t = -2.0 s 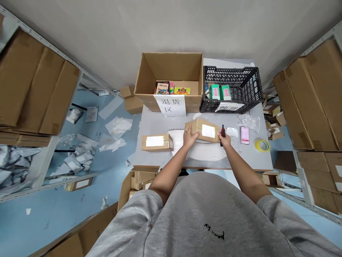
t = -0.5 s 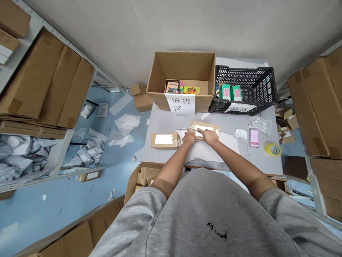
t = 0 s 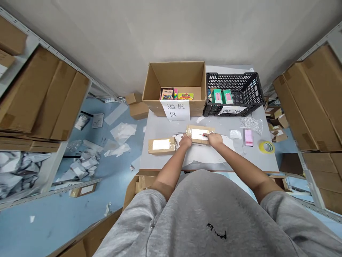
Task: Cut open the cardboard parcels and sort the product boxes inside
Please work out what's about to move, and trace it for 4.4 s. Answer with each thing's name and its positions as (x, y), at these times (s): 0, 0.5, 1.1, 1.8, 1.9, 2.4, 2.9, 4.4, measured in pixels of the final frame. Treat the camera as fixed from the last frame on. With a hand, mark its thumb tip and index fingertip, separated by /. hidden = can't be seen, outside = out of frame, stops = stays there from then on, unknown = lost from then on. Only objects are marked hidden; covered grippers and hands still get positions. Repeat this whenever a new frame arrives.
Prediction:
red and black utility knife: (207, 136) (224, 137) (216, 133) (215, 143) (215, 143) (214, 142) (215, 143) (223, 135)
left hand: (189, 135)/(186, 135) (189, 135)/(186, 136) (202, 136)/(202, 126) (209, 136)/(211, 129) (209, 136)/(211, 129) (209, 135)/(210, 129) (211, 136)/(211, 129) (212, 139)/(213, 130)
right hand: (207, 139)/(204, 134) (227, 141)/(222, 136) (210, 137)/(215, 133) (215, 140)/(214, 141) (215, 140)/(213, 141) (213, 138)/(212, 140) (214, 139)/(212, 140) (217, 135)/(220, 136)

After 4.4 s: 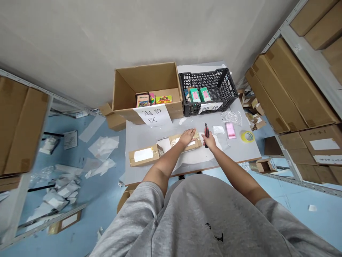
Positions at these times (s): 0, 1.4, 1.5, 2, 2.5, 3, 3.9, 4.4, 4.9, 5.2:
red and black utility knife: (207, 133) (207, 145) (207, 145) (206, 145) (203, 142) (198, 137) (200, 132) (201, 135) (199, 134) (198, 133)
left hand: (197, 139)/(196, 130) (201, 146)/(196, 140) (201, 146)/(197, 140) (201, 145)/(197, 138) (188, 139)/(181, 135) (185, 139)/(173, 132) (174, 146)/(167, 146) (190, 138)/(188, 128) stops
right hand: (200, 134)/(204, 135) (204, 143)/(202, 138) (203, 143)/(202, 138) (204, 144)/(203, 139) (199, 141)/(201, 140) (193, 140)/(196, 137) (195, 137)/(199, 133) (193, 140)/(199, 137) unknown

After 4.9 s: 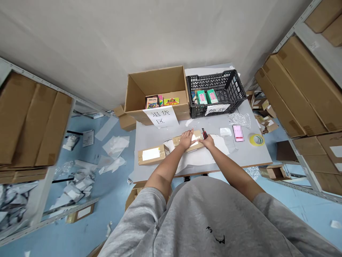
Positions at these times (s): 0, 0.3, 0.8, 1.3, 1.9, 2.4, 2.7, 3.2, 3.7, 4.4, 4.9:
red and black utility knife: (205, 135) (204, 134) (203, 135) (204, 138) (207, 135) (205, 136) (210, 135) (207, 135) (205, 134) (205, 134) (205, 146)

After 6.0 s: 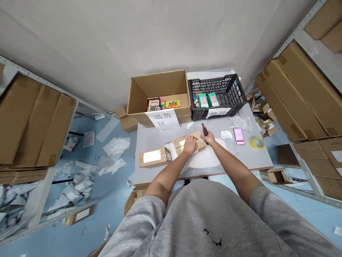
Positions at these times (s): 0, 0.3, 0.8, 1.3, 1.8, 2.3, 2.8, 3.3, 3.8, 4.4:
red and black utility knife: (205, 131) (205, 132) (210, 143) (211, 149) (210, 150) (209, 148) (208, 148) (215, 147) (208, 141) (209, 144)
left hand: (198, 143)/(197, 139) (205, 148)/(200, 140) (205, 145)/(200, 141) (204, 145)/(201, 142) (204, 145)/(201, 142) (205, 146)/(201, 143) (203, 144)/(201, 142) (195, 141)/(194, 137) (189, 146)/(188, 139) (189, 153)/(187, 152)
right hand: (199, 136)/(204, 134) (198, 137)/(204, 134) (207, 141)/(207, 137) (207, 146)/(207, 141) (207, 146)/(207, 142) (206, 145)/(206, 141) (206, 145)/(206, 141) (214, 144)/(213, 139) (209, 147)/(208, 138) (197, 144)/(197, 148)

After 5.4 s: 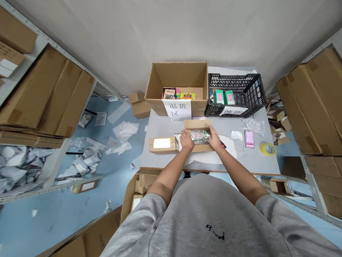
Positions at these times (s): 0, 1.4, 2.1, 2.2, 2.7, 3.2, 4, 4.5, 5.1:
green and pink product box: (199, 136) (199, 136) (199, 136) (199, 136) (198, 137) (200, 137) (204, 127) stops
left hand: (193, 140)/(187, 129) (189, 135)/(191, 129) (193, 138)/(194, 134) (193, 138)/(194, 134) (194, 137)/(195, 135) (196, 139)/(196, 135) (199, 136)/(196, 125) (200, 126)/(199, 118) (203, 126)/(196, 118)
right hand: (209, 137)/(210, 124) (203, 150)/(206, 131) (201, 137)/(202, 139) (201, 137)/(202, 138) (202, 141)/(199, 131) (202, 141)/(199, 132) (208, 128)/(213, 117) (207, 126)/(208, 116) (206, 126)/(206, 117)

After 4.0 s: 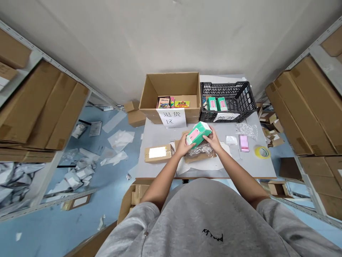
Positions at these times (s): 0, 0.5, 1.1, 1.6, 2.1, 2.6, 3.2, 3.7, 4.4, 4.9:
green and pink product box: (198, 134) (198, 133) (198, 133) (201, 133) (200, 132) (199, 131) (200, 137) (201, 129) stops
left hand: (195, 143)/(191, 133) (195, 134)/(193, 126) (197, 134)/(191, 126) (200, 135)/(196, 126) (200, 135)/(194, 128) (203, 137)/(192, 127) (197, 121)/(198, 116) (193, 122)/(189, 118) (190, 124)/(190, 120) (186, 121)/(189, 117)
right hand: (203, 135)/(207, 124) (201, 134)/(202, 123) (200, 133)/(200, 125) (202, 130)/(200, 127) (200, 131)/(201, 123) (203, 129)/(201, 126) (201, 136)/(200, 126) (205, 131)/(207, 125) (200, 132)/(205, 122) (203, 132)/(207, 122)

